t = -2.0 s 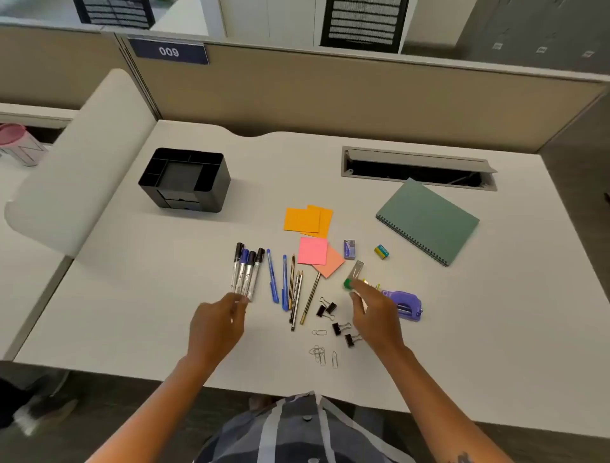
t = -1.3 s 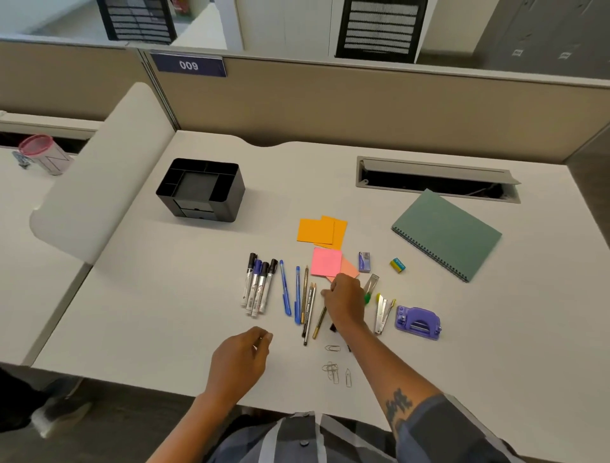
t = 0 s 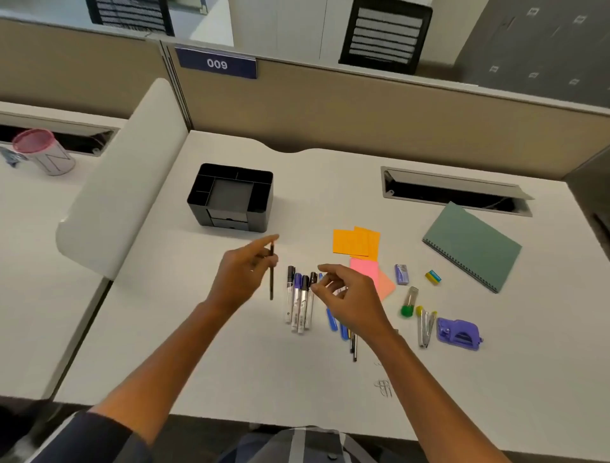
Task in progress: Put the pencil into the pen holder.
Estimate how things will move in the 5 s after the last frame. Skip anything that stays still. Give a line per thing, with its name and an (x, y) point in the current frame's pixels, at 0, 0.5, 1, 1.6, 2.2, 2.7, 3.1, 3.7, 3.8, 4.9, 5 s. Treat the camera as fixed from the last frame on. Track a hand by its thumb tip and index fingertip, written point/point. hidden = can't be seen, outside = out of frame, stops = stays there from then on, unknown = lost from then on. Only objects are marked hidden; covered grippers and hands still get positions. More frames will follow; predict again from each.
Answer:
dark pencil: (272, 271) (187, 182) (196, 197) (204, 200) (204, 200) (204, 200) (204, 200) (204, 200) (204, 200) hidden hidden
dark pencil: (352, 344) (352, 344) (352, 344) (352, 344) (359, 324) (325, 284) (274, 259) (192, 184) (196, 190) (209, 200) (209, 200)
dark pencil: (356, 347) (356, 347) (356, 347) (356, 347) (356, 347) (356, 347) (356, 347) (356, 347) (356, 347) (361, 314) (359, 309)
left hand: (273, 259)/(275, 235) (182, 173)/(178, 168) (197, 201)/(195, 200) (209, 221)/(205, 200) (262, 277)/(261, 264) (318, 281)/(320, 266) (263, 244)/(260, 242) (177, 166)/(175, 163) (186, 175)/(185, 172) (232, 235)/(235, 223) (266, 255)/(270, 243)
right hand: (316, 286)/(319, 268) (379, 319)/(376, 312) (398, 336)/(394, 334) (363, 320)/(362, 320) (365, 329)/(369, 322) (320, 291)/(329, 281) (281, 275)/(295, 243) (335, 286)/(346, 265) (345, 289)/(353, 272) (365, 323)/(364, 322) (358, 311)/(357, 306)

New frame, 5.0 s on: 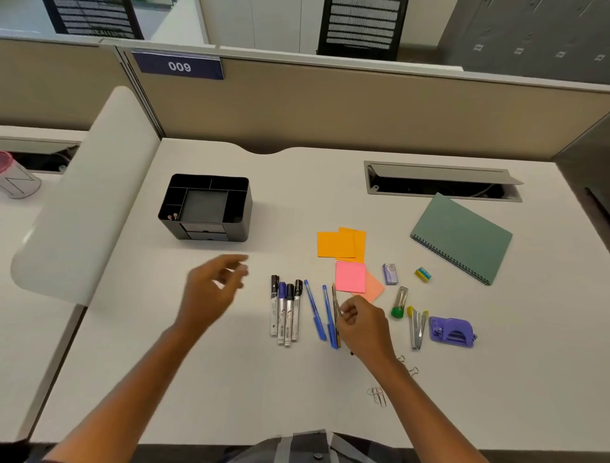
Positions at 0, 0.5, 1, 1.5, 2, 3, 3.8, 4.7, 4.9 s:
dark pencil: (343, 320) (300, 291) (144, 189) (167, 211) (169, 211) (163, 208) (163, 208) (163, 208) hidden
dark pencil: (335, 313) (335, 313) (335, 313) (335, 313) (335, 313) (336, 306) (240, 252) (151, 205) (162, 207)
left hand: (241, 271)/(244, 258) (298, 281)/(301, 275) (123, 170)/(117, 170) (163, 200)/(161, 199) (160, 206)/(158, 201) (143, 225)/(142, 218) (229, 240)/(232, 234) (142, 190)/(140, 191) (156, 206)/(153, 207)
right hand: (344, 320)/(343, 315) (301, 297)/(305, 283) (321, 304)/(328, 281) (346, 316)/(349, 299) (349, 323)/(353, 312) (346, 317)/(345, 315) (250, 264)/(249, 259) (304, 297)/(310, 272) (318, 303)/(322, 284)

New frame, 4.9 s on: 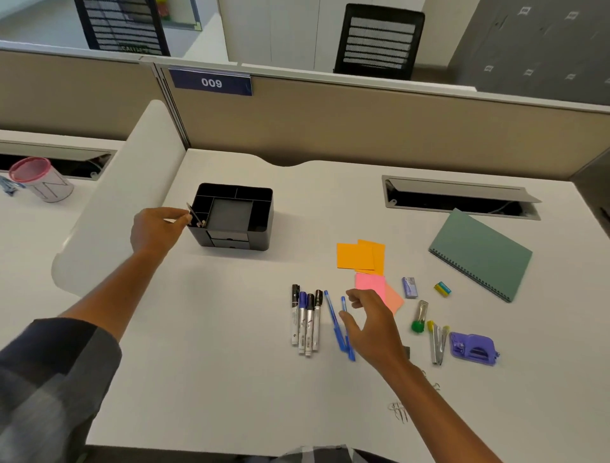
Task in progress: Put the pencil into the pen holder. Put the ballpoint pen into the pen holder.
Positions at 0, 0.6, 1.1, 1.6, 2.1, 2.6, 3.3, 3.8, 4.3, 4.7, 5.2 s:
blue ballpoint pen: (348, 330) (348, 325) (355, 312) (318, 270) (245, 207) (192, 184) (203, 198) (196, 206) stops
blue ballpoint pen: (335, 322) (335, 322) (335, 322) (335, 322) (335, 322) (335, 322) (335, 322) (335, 317) (320, 272) (298, 266) (185, 175)
left hand: (188, 213)/(184, 214) (174, 233)/(167, 221) (235, 268)/(236, 252) (303, 279)/(309, 261) (249, 210)/(243, 199) (190, 178)/(190, 171) (202, 195)/(200, 186) (186, 180)/(185, 170) (288, 242)/(301, 224) (303, 265)/(320, 230) (184, 167)/(179, 151)
right hand: (343, 314)/(347, 294) (347, 354)/(358, 345) (370, 335)/(372, 331) (315, 271)/(317, 262) (291, 265)/(301, 231) (328, 288)/(334, 268) (344, 332)/(351, 325) (343, 339)/(348, 338) (339, 268)/(334, 260) (313, 258)/(322, 237) (330, 298)/(334, 278)

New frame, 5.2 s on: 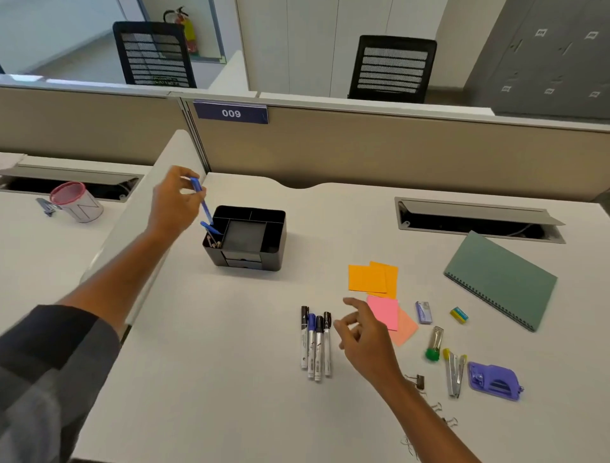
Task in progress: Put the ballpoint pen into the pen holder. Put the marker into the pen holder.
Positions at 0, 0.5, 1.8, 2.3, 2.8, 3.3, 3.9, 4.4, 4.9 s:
blue ballpoint pen: (202, 200) (211, 213) (211, 222) stops
black-capped white marker: (328, 344) (328, 344) (336, 320) (326, 308) (232, 196) (222, 205) (219, 211) stops
black-capped white marker: (319, 348) (319, 348) (319, 348) (319, 348) (319, 348) (319, 348) (319, 348) (322, 342) (333, 318)
left hand: (201, 192)/(197, 178) (212, 206)/(205, 200) (307, 292)/(308, 281) (322, 286)/(316, 276) (227, 187)/(223, 179) (215, 196)/(215, 189) (209, 201)/(211, 194) (199, 200)/(200, 195) (267, 234)/(272, 217)
right hand: (338, 322)/(343, 302) (348, 338)/(348, 323) (343, 346)/(343, 340) (332, 324)/(331, 310) (329, 338)/(330, 318) (335, 349)/(334, 335) (320, 358)/(323, 346) (324, 369)/(323, 354) (342, 344)/(342, 339)

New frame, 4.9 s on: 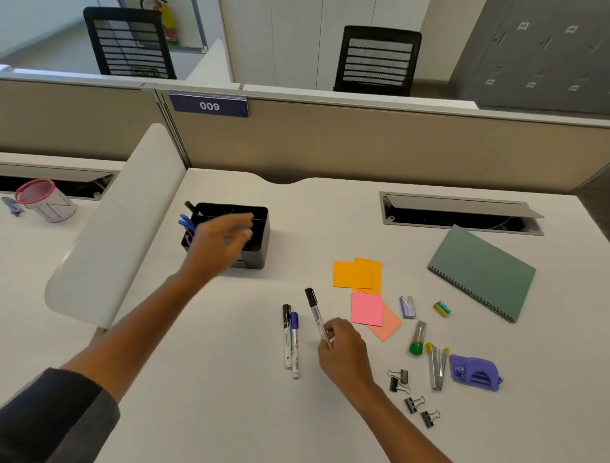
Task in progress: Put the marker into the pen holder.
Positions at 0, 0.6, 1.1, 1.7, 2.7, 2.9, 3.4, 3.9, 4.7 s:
black-capped white marker: (317, 316) (299, 268) (198, 193) (197, 207) (197, 203) (197, 203) (197, 203) (197, 203) hidden
blue-capped white marker: (295, 345) (295, 345) (295, 345) (295, 345) (316, 333) (319, 313) (293, 283) (199, 190) (205, 203)
left hand: (247, 232)/(251, 215) (290, 243)/(288, 237) (193, 182)/(187, 181) (192, 193)/(185, 192) (208, 224)/(213, 216) (253, 255)/(256, 243) (283, 259)/(286, 254) (195, 179)/(192, 175) (198, 187)/(195, 182)
right hand: (326, 342)/(326, 338) (308, 296)/(313, 276) (314, 329)/(320, 306) (314, 339)/(316, 321) (333, 360)/(333, 356) (332, 344)/(334, 339) (310, 319)/(312, 310) (314, 338)/(318, 332) (294, 351)/(295, 340)

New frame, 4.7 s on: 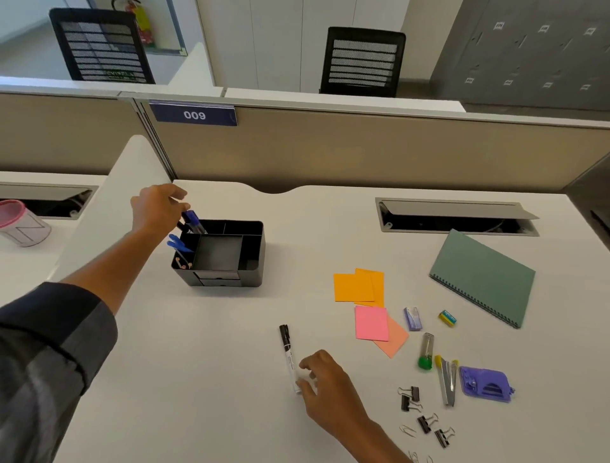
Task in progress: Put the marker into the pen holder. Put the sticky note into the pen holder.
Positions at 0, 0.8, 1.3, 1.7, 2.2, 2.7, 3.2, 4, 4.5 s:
black-capped white marker: (289, 358) (304, 340) (290, 313) (198, 215) (198, 219) (201, 222) (214, 227) stops
pink sticky note pad: (372, 323) (372, 323) (372, 323) (372, 323) (372, 323) (372, 323) (372, 323) (365, 321) (329, 318)
left hand: (185, 205)/(181, 199) (269, 298)/(267, 284) (276, 295)/(274, 284) (186, 207)/(184, 195) (193, 207)/(190, 201) (192, 213)/(188, 208) (200, 205)/(196, 195) (293, 320)/(299, 306) (326, 309)/(330, 301)
right hand: (300, 378)/(300, 366) (318, 367)/(311, 363) (304, 354)/(304, 330) (319, 370)/(316, 346) (324, 379)/(320, 364) (322, 379)/(318, 366) (354, 355)/(360, 344) (368, 330)/(373, 322) (331, 315)/(329, 307)

